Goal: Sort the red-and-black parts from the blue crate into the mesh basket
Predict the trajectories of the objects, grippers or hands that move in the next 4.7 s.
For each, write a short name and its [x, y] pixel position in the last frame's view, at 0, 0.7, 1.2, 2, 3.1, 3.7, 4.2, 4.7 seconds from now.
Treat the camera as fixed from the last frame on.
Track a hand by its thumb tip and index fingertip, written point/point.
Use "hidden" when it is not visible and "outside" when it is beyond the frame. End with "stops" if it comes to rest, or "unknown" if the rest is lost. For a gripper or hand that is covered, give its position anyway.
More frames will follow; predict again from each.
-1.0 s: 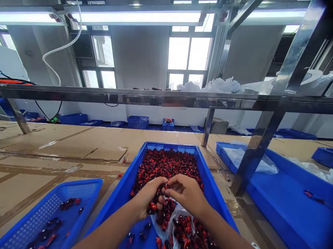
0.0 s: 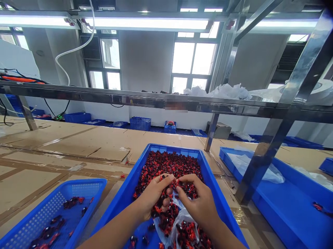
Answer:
handful of red-and-black parts: [161, 201] [169, 187] [168, 189] [168, 190] [167, 205] [165, 200] stops
left hand: [173, 175]/[173, 181] [178, 188]/[179, 181] [180, 183]/[178, 186] [179, 189]/[180, 191] [177, 181]/[182, 192] [170, 173]/[179, 186] [169, 172]/[178, 185] [170, 173]/[177, 183]
right hand: [181, 187]/[181, 181] [180, 178]/[184, 188] [182, 184]/[188, 183] [181, 185]/[184, 189] [178, 185]/[179, 192] [187, 172]/[186, 180] [187, 177]/[189, 184] [188, 178]/[188, 181]

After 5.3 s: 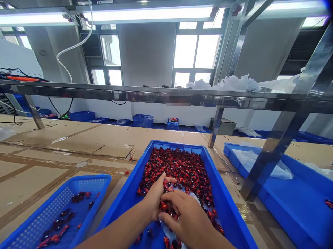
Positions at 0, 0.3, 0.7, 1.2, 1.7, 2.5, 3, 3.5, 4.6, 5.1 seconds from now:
handful of red-and-black parts: [165, 204] [168, 201] [169, 202] [168, 200] [168, 204] [169, 197] [173, 197] [173, 197] [167, 195] [169, 190]
left hand: [165, 171]/[175, 180] [169, 171]/[177, 182] [172, 171]/[179, 183] [170, 171]/[178, 182] [171, 175]/[180, 185] [168, 168]/[178, 177] [172, 170]/[181, 184] [171, 170]/[182, 186] [175, 176]/[181, 177] [175, 171]/[179, 179]
right hand: [163, 216]/[161, 203] [169, 205]/[170, 206] [180, 182]/[178, 189] [179, 180]/[177, 190] [173, 207]/[167, 199] [174, 198]/[171, 193] [177, 188]/[174, 179] [180, 192]/[173, 187] [178, 182]/[175, 182] [181, 185]/[176, 177]

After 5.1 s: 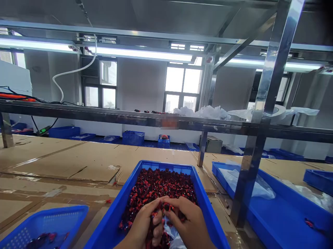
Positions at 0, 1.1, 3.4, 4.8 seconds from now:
handful of red-and-black parts: [155, 220] [154, 231] hidden hidden
left hand: [162, 196]/[166, 205] [161, 200]/[157, 229] unknown
right hand: [167, 213]/[163, 203] [168, 207]/[168, 208] [111, 234]/[113, 228] [146, 246]/[139, 227]

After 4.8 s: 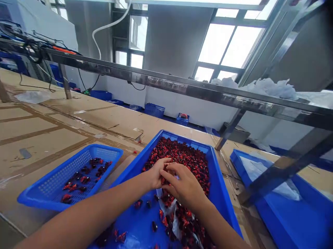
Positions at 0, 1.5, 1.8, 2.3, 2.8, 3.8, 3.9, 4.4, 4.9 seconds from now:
right hand: [165, 186]/[161, 173] [184, 161]/[178, 168] [188, 159]/[183, 163] [171, 183]/[166, 172] [182, 169]/[181, 168] [178, 173]/[176, 164] [180, 171]/[179, 165] [188, 166]/[189, 164] [184, 163]/[184, 169]

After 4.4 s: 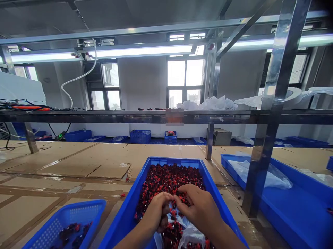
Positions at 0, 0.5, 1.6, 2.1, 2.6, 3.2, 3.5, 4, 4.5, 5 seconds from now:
left hand: [170, 197]/[172, 199] [170, 200]/[170, 182] [173, 202]/[170, 195] [167, 192]/[174, 193] unknown
right hand: [178, 197]/[178, 194] [173, 194]/[175, 201] [175, 199]/[176, 194] [183, 186]/[182, 191] [174, 196]/[170, 191] [189, 181]/[188, 188] [178, 197]/[174, 193] [176, 200]/[170, 193] [184, 181]/[182, 188] [172, 202]/[170, 193]

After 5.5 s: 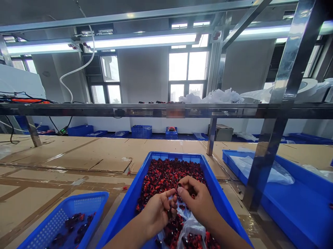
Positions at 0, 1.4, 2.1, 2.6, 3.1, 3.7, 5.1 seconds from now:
handful of red-and-black parts: hidden [194, 194] [190, 198] [183, 210] [183, 213] [182, 220] [184, 214]
left hand: [170, 209]/[174, 190] [174, 192]/[177, 185] [182, 199]/[174, 175] [180, 198]/[173, 174] [180, 197]/[177, 178] [182, 206]/[177, 196] [187, 206]/[181, 198]
right hand: [181, 187]/[179, 188] [186, 180]/[190, 191] [182, 183]/[185, 193] [176, 189]/[176, 203] unknown

